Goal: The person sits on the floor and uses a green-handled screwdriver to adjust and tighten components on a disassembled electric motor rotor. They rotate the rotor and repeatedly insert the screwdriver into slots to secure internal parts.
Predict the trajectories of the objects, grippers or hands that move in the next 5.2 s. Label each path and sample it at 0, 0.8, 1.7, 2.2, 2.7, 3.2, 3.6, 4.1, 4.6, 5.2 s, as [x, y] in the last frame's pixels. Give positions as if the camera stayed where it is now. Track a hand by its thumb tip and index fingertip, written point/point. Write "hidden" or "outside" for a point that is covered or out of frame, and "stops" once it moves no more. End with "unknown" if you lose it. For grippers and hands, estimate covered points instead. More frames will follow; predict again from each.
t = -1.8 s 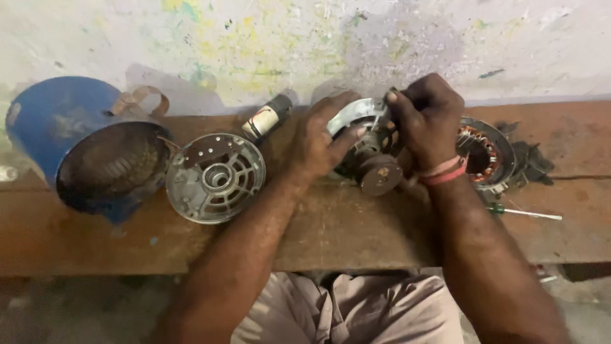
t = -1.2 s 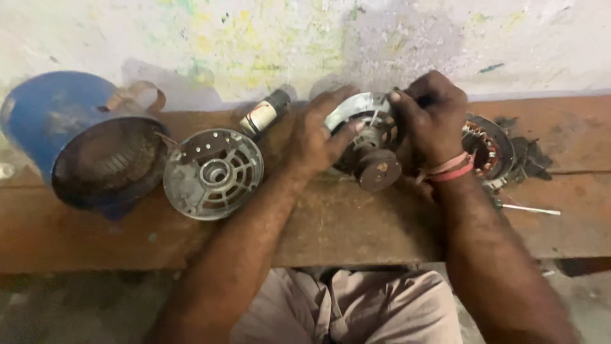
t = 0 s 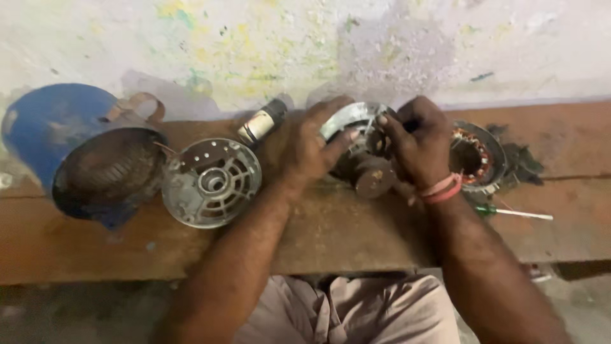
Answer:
motor rotor with silver end cover and pulley: [361, 143] [358, 142] [388, 147] [388, 147] [386, 137] [379, 137] [369, 138] [364, 139] [358, 139] [355, 153]
small light-green scraper tool: hidden hidden hidden [403, 43] [401, 50] [384, 70] [378, 73] [378, 70] [380, 80] [383, 91]
left hand: [356, 130]/[348, 97] [354, 132]/[347, 99] [404, 109]/[424, 82] [381, 62]/[380, 55] [380, 76]/[391, 45] [386, 84]/[381, 75] [374, 98]/[368, 91] [381, 88]/[382, 85] [368, 73]/[369, 67] [376, 99]/[380, 87]
right hand: [382, 110]/[398, 118] [382, 104]/[397, 116] [425, 99]/[425, 96] [426, 91]/[460, 56] [370, 129]/[385, 86] [367, 132]/[382, 87] [366, 135]/[376, 93] [367, 133]/[379, 95] [366, 135]/[377, 96] [401, 100]/[408, 89]

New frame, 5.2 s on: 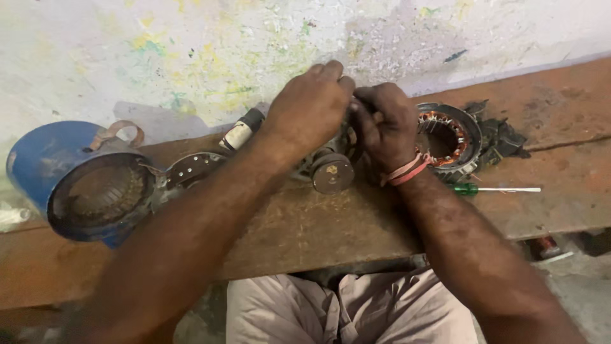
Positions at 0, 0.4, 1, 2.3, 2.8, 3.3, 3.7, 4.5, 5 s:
motor rotor with silver end cover and pulley: [325, 156] [324, 144] [326, 142] [328, 136] [323, 137] [323, 138] [324, 139] [327, 141] [329, 142]
small light-green scraper tool: [336, 95] [339, 102] [361, 102] hidden hidden hidden hidden hidden hidden
left hand: [335, 103]/[338, 91] [311, 107]/[305, 97] [307, 133]/[285, 110] [311, 131]/[290, 108] [307, 133]/[292, 107] [308, 131]/[290, 109] [305, 132]/[286, 107] [322, 132]/[305, 105] [322, 133]/[306, 104]
right hand: [354, 101]/[358, 89] [353, 102]/[349, 97] [367, 107]/[369, 103] [362, 152]/[364, 149] [344, 135]/[350, 128] [336, 132]/[337, 117] [376, 117]/[383, 117] [341, 109]/[355, 112] [339, 108]/[350, 110]

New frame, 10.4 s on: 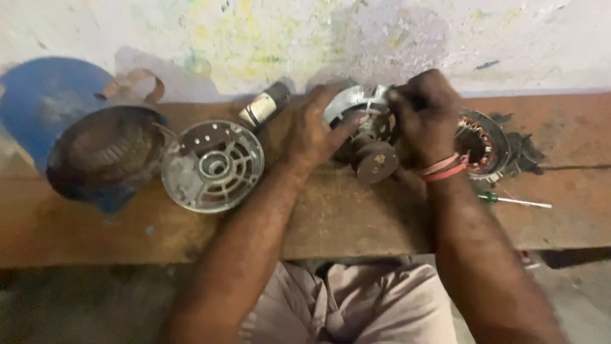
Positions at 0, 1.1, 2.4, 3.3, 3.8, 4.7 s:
motor rotor with silver end cover and pulley: [363, 128] [357, 118] [360, 118] [399, 157] stops
left hand: [363, 119]/[349, 83] [387, 166]/[385, 139] [344, 108]/[313, 108] [410, 164]/[383, 89] [403, 173]/[398, 94] [384, 167]/[393, 92]
right hand: [394, 97]/[407, 99] [430, 140]/[442, 143] [391, 185]/[400, 187] [431, 152]/[438, 149] [427, 135]/[417, 121] [427, 141]/[408, 126]

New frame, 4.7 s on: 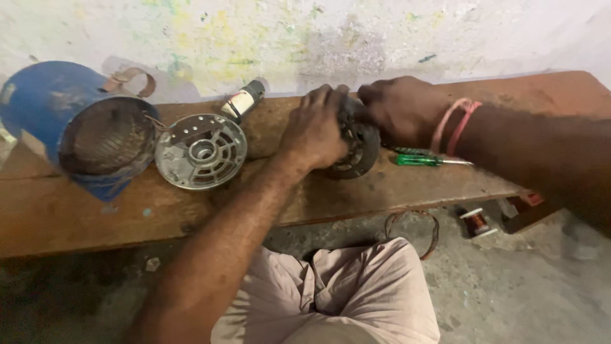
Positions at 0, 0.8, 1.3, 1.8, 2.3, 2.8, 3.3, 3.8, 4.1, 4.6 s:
motor rotor with silver end cover and pulley: [353, 139] [351, 142] [342, 128] [340, 129] [332, 134] [329, 136] stops
small light-green scraper tool: hidden hidden [401, 160] [391, 169] stops
green-handled screwdriver: [438, 161] [438, 161] [438, 161] [442, 159] [432, 79] [393, 83] [396, 94] [386, 99] [389, 103] [393, 107]
left hand: [340, 149]/[341, 87] [344, 146]/[343, 90] [336, 123]/[315, 90] [338, 111]/[329, 96] [332, 117]/[334, 106] [332, 118]/[335, 113] [331, 117]/[336, 110] [333, 116]/[336, 106] stops
right hand: [368, 122]/[354, 113] [376, 119]/[367, 116] [426, 156]/[418, 144] [449, 170]/[448, 154] [397, 107]/[397, 99] [368, 109]/[372, 101] [372, 110]/[376, 105] [360, 112]/[363, 109] stops

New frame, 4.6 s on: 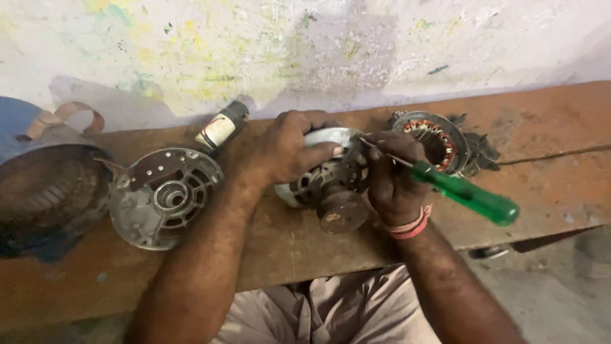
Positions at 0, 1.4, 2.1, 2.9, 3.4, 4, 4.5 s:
small light-green scraper tool: [407, 211] [407, 211] [407, 211] [407, 211] [401, 195] hidden hidden
green-handled screwdriver: [433, 178] [422, 192] [519, 165] [486, 188] stops
right hand: [376, 149]/[380, 147] [376, 153]/[374, 149] [494, 187]/[496, 180] [425, 210]/[435, 198] [405, 197]/[405, 189] [376, 151]/[388, 154] [370, 140]/[382, 145]

